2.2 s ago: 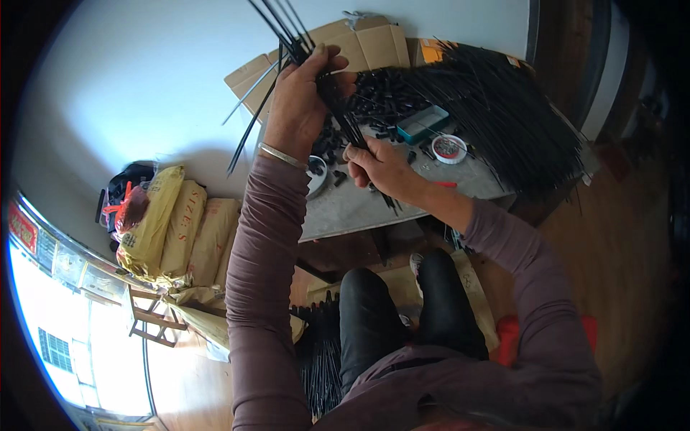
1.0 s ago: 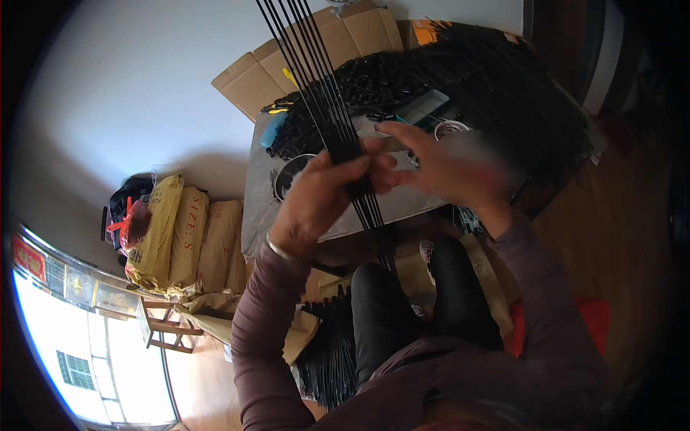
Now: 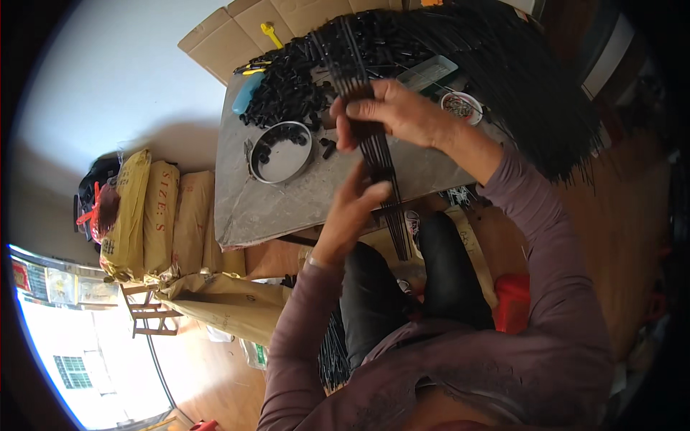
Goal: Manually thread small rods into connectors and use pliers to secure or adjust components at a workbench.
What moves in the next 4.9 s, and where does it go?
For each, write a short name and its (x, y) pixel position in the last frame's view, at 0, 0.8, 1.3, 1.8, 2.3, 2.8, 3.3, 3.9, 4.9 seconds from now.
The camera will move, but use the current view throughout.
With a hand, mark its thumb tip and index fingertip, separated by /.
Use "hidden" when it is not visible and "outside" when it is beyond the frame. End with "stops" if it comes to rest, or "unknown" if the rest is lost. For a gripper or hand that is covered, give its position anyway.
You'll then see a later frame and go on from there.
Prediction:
bundle of black umbrella ribs: (369, 135) (370, 164) (379, 166) (372, 166) (365, 178) (376, 178) (377, 164) (372, 170) (378, 167)
thin silver wire: hidden hidden hidden hidden (455, 167) (391, 191) (395, 168) (384, 112) (393, 112)
left hand: (373, 174)/(370, 156) (367, 124)/(374, 112) (373, 127)/(376, 112) (375, 133)/(381, 117) (361, 136)/(368, 120) (371, 130)/(375, 115) (386, 134)/(392, 116) (373, 131)/(378, 111) (396, 146)/(399, 124)
right hand: (349, 110)/(331, 116) (443, 47)/(444, 47) (423, 75)/(423, 73) (423, 75)/(423, 75) (468, 171)/(469, 164) (398, 190)/(405, 188) (399, 173)/(402, 167) (410, 115)/(392, 101) (409, 113)/(391, 106)

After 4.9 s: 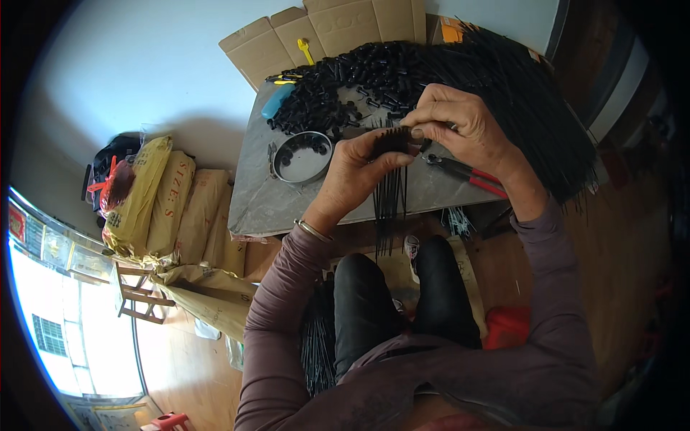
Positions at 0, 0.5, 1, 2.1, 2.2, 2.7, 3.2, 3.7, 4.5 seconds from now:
bundle of black umbrella ribs: (390, 172) (383, 172) (380, 170) (399, 178) (400, 178) (402, 181) (400, 178) (387, 185) (381, 192)
thin silver wire: (408, 128) (385, 127) (379, 125) hidden hidden (404, 93) (402, 94) (380, 127) (338, 169)
left hand: (407, 157)/(412, 140) (396, 150)/(395, 132) (394, 149)/(392, 133) (405, 221)/(398, 177) (407, 219)/(396, 172) (413, 220)/(401, 168) (412, 221)/(401, 168) (404, 225)/(397, 170) (400, 236)/(396, 179)
right hand: (420, 131)/(406, 123) (406, 131)/(391, 123) (400, 129)/(389, 121) (389, 108)/(385, 112) (401, 79)/(394, 87) (370, 109)/(383, 112) (442, 104)/(443, 101) (435, 98)/(436, 98) (404, 130)/(394, 128)

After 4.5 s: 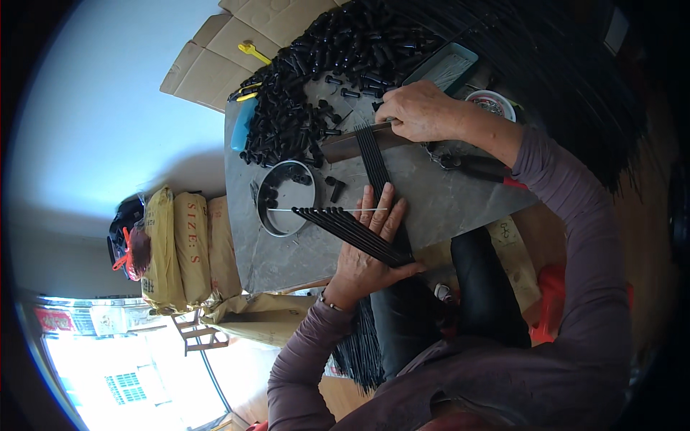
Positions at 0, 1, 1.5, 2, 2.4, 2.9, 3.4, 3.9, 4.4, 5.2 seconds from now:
thin silver wire: (327, 209) (326, 226) (325, 235) (345, 228) (350, 220) (357, 209) (366, 221) (372, 221) (375, 220) (380, 218)
thin silver wire: (372, 126) (369, 128) (368, 126) (360, 119) (358, 131) (358, 132) (364, 135) stops
right hand: (398, 121)/(386, 121) (400, 123)/(386, 123) (394, 118)/(381, 121) (381, 120)/(380, 118) (370, 115)/(365, 107) (403, 77)/(407, 76) (438, 69)/(438, 69) (399, 112)/(392, 118) stops

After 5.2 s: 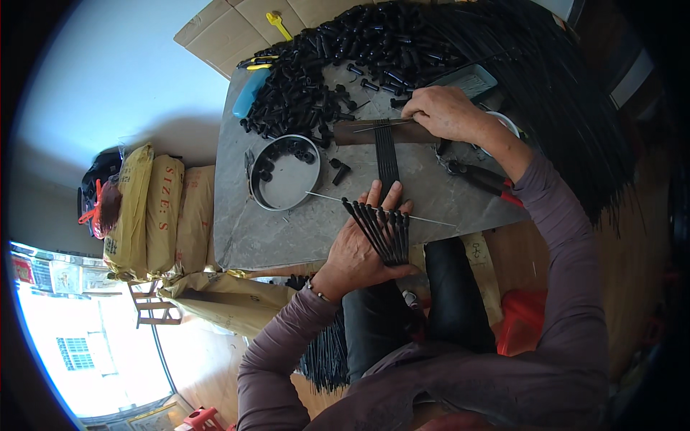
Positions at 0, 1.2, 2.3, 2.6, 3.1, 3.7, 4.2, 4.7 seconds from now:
bundle of black umbrella ribs: (390, 213) (393, 212) (289, 304) (377, 344) (341, 360) (410, 253) (394, 282) (432, 350)
thin silver wire: (379, 209) (394, 207) hidden hidden hidden hidden hidden hidden
left hand: (413, 270)/(409, 203) (414, 272)/(411, 203) (214, 265)/(229, 238) (382, 348)/(381, 327) (390, 335)/(389, 340) (426, 287)/(431, 285) (403, 315)/(414, 303) (424, 314)/(452, 311)
right hand: (419, 112)/(409, 116) (398, 108)/(393, 103) (368, 347)/(363, 343) (421, 351)/(423, 349) (396, 354)/(385, 341) (413, 329)/(417, 322) (420, 347)/(420, 342) (484, 333)/(408, 300)

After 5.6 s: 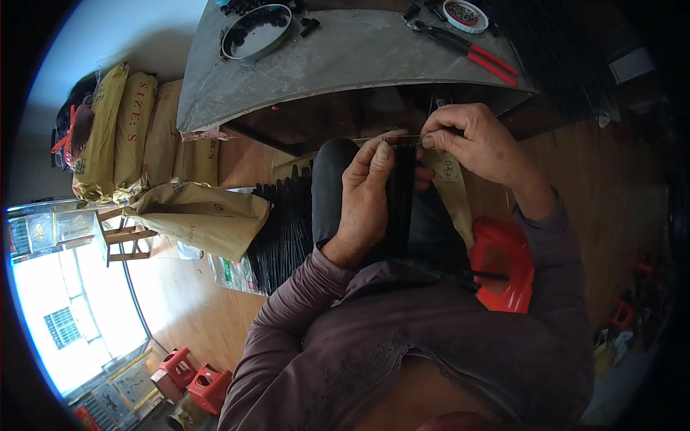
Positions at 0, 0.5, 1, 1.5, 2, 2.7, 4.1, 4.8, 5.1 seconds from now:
bundle of black umbrella ribs: (401, 199) (396, 188) (396, 188) (394, 198) (395, 190) (395, 195) (396, 159) (397, 178) (383, 178)
thin silver wire: (410, 144) (408, 145) (407, 146) (403, 150) (408, 140) (405, 143) (402, 125) (395, 128) (391, 130)
thin silver wire: (410, 137) (408, 137) (407, 137) (400, 140) (406, 130) (395, 132) (400, 119) (393, 120) (388, 121)
black plastic tubular connector: hidden hidden hidden hidden hidden hidden outside (341, 22) (326, 130)
left hand: (390, 146)/(404, 138) (382, 148)/(392, 142) (380, 160)/(382, 154) (360, 154)/(362, 154) (364, 142)/(367, 143) (376, 147)/(375, 153) outside (356, 42)/(353, 35) (351, 130)/(362, 126)
right hand: (428, 139)/(427, 136) (436, 154)/(425, 140) (382, 176)/(373, 172) (378, 177)/(366, 179) (378, 165)/(363, 167) (383, 165)/(377, 161) (383, 140)/(378, 142) (382, 151)/(375, 151) (371, 155)/(365, 163)

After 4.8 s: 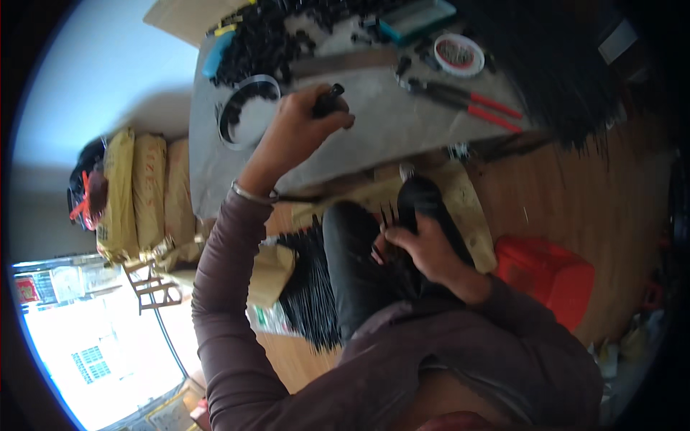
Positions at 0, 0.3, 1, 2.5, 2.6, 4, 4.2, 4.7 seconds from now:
bundle of black umbrella ribs: (408, 253) (393, 261) (401, 271) (399, 273) (399, 273) (386, 270) (387, 271) (386, 276)
thin silver wire: (400, 206) (396, 214) (402, 220) (400, 222) (400, 222) (393, 221) (394, 221) (389, 224)
thin silver wire: (397, 198) (392, 205) (399, 211) (396, 213) (396, 213) (390, 213) (390, 213) (386, 216)
black plastic tubular connector: (329, 98) (335, 219) (335, 204) (330, 209) (330, 209) (334, 233) (333, 235) (336, 243)
left hand: (348, 120)/(344, 110) (358, 218)/(368, 209) (359, 200)/(367, 189) (358, 204)/(363, 195) (358, 204)/(363, 195) (371, 233)/(367, 214) (370, 235)/(369, 218) (368, 238)/(367, 220)
right hand: (390, 229)/(385, 228) (379, 242)/(375, 247) (388, 246)/(379, 238) (387, 248)/(380, 243) (387, 248)/(381, 244) (380, 252)/(382, 238) (376, 256)/(374, 249) (377, 264)/(376, 257)

